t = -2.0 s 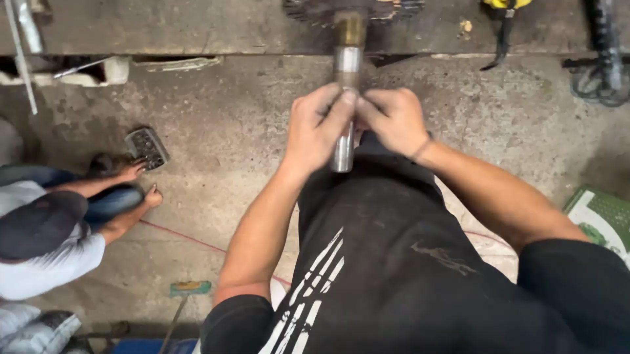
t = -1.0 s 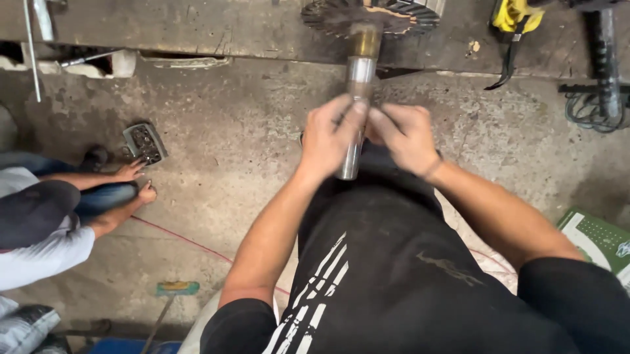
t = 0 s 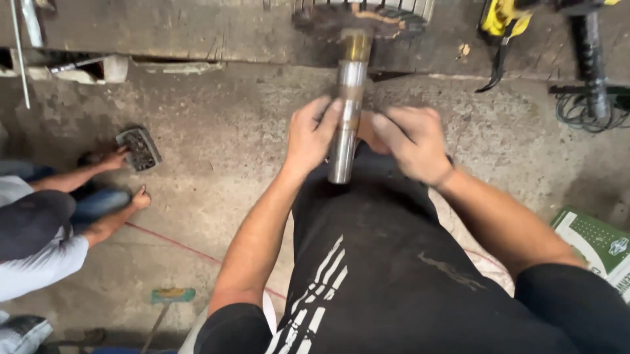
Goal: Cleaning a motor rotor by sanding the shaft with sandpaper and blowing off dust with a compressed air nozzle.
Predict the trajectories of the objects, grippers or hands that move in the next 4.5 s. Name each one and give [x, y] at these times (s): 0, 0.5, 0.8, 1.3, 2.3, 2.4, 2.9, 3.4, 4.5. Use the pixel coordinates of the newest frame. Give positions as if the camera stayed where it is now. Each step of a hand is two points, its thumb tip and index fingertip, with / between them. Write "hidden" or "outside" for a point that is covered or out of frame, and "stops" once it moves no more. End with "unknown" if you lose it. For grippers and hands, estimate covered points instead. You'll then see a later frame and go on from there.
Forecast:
reddish-brown sandpaper strip: [364, 127] [357, 139] [367, 119] [326, 142] [374, 138] [376, 137] [353, 122] [335, 180] [337, 114]
left hand: [337, 103]/[333, 124] [357, 105]/[356, 127] [333, 103]/[334, 124] [289, 142]/[284, 134] [278, 115]/[276, 116] [268, 115]/[263, 119] [249, 93]/[275, 70] [295, 144]/[321, 92] [305, 84]/[310, 90]
right hand: [379, 114]/[385, 143] [352, 112]/[365, 133] [388, 102]/[400, 137] [379, 145]/[382, 141] [389, 158]/[393, 152] [393, 157]/[397, 152] [372, 178]/[361, 168] [387, 216]/[394, 204] [367, 98]/[365, 101]

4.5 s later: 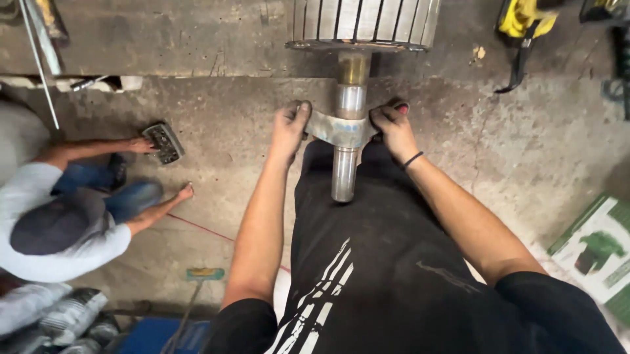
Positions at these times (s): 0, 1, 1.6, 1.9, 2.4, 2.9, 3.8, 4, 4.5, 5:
reddish-brown sandpaper strip: [341, 131] [351, 127] [353, 127] [352, 127] [350, 126] [355, 124] [355, 124] [349, 120] [361, 127] [355, 119]
left hand: [306, 105]/[312, 109] [338, 99]/[339, 106] [340, 101]/[341, 105] [342, 98]/[347, 102] [328, 100]/[334, 103] [339, 100]/[343, 102] [332, 105]/[337, 115] [328, 98]/[330, 99] [341, 107]/[344, 116] [330, 97]/[335, 102]

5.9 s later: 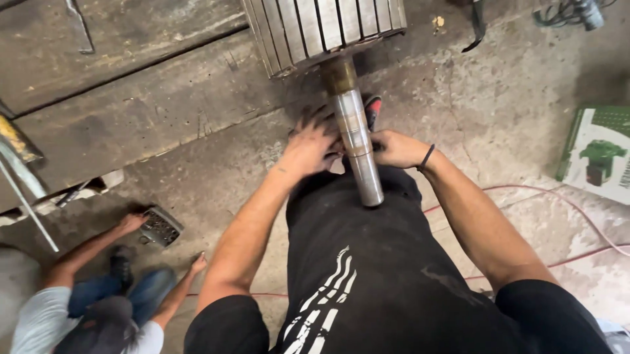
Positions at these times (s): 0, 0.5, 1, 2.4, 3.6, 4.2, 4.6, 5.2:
reddish-brown sandpaper strip: [337, 148] [342, 136] [352, 136] [372, 127] stops
left hand: [341, 160]/[340, 134] [341, 166]/[338, 122] [300, 165]/[293, 160] [354, 134]/[345, 147] [345, 124]/[341, 131] stops
right hand: [365, 160]/[359, 152] [370, 143]/[376, 142] [407, 108]/[408, 115] [372, 120]/[372, 123] [382, 134]/[387, 141] [394, 130]/[400, 134] [390, 132]/[392, 136] [388, 128]/[390, 134]

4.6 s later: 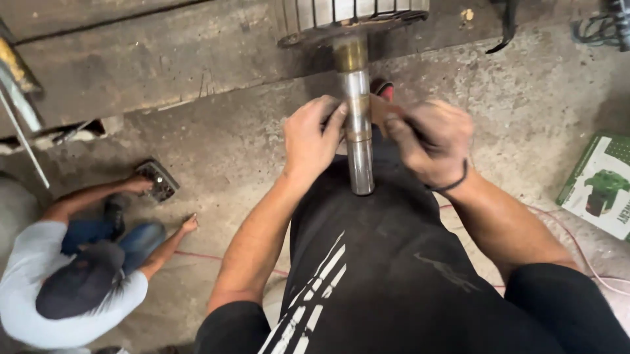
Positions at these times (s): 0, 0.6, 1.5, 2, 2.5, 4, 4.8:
reddish-brown sandpaper strip: [379, 110] [374, 111] [353, 132] [377, 113] [373, 119] [378, 104] [276, 136]
left hand: [343, 104]/[341, 112] [346, 106]/[340, 107] [353, 107]/[349, 121] [347, 119]/[337, 119] [347, 113]/[340, 120] [349, 142]/[347, 142] [271, 156]/[271, 156]
right hand: [390, 119]/[392, 124] [389, 114]/[390, 121] [375, 118]/[377, 116] [393, 115]/[394, 120] [377, 117]/[377, 119] [418, 91]/[415, 100] [394, 160]/[399, 152]

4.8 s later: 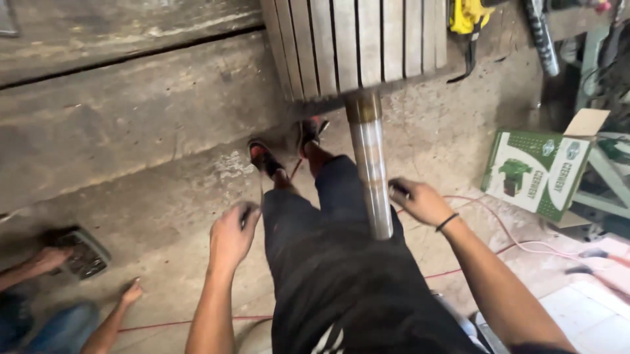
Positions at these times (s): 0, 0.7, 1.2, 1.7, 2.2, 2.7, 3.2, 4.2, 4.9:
metal motor rotor with shaft: [356, 54] [356, 54] [384, 64] [375, 59] [368, 65] [335, 54] [334, 52] [328, 66] [337, 15]
reddish-brown sandpaper strip: [261, 187] [271, 206] [289, 246] [307, 289] [243, 279] [198, 227] [188, 250] [19, 58] [20, 39]
left hand: [260, 211]/[257, 210] [270, 228]/[272, 228] [289, 272]/[286, 271] [303, 316]/[299, 312] [232, 306]/[231, 302] [186, 254]/[184, 258] [179, 268]/[176, 267] [127, 107]/[87, 81] outside
right hand: [389, 193]/[389, 183] [395, 179]/[391, 175] [418, 283]/[389, 257] [402, 285]/[381, 256] [389, 303]/[371, 259] [353, 153]/[339, 154] [350, 149]/[339, 148] [343, 223]/[352, 191] [400, 202]/[407, 159]

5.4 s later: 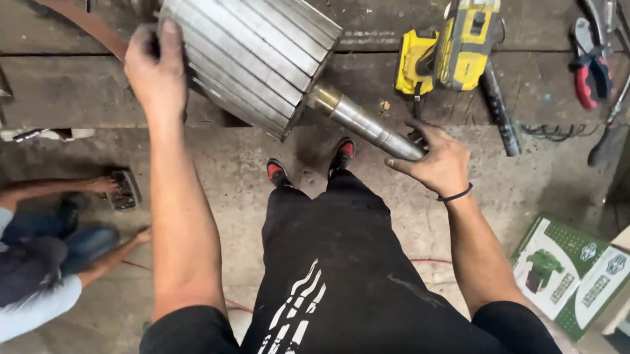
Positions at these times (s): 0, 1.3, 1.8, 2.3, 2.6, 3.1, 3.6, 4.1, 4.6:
metal motor rotor with shaft: [254, 61] [279, 65] [280, 58] [267, 58] [254, 60] [272, 73] [267, 72] [258, 70] [263, 68]
yellow and black cordless drill: [448, 54] outside outside stops
left hand: [167, 23]/[169, 44] outside outside [115, 44]/[120, 67] [129, 120]/[140, 139] [149, 139]/[147, 152] [144, 135]/[145, 150] [137, 138]/[135, 154] [136, 125]/[146, 146]
right hand: [387, 162]/[407, 119] outside [377, 99]/[384, 100] [372, 20]/[392, 24] outside [336, 47]/[336, 24] [348, 27]/[325, 13] [367, 36]/[331, 11] [361, 24]/outside

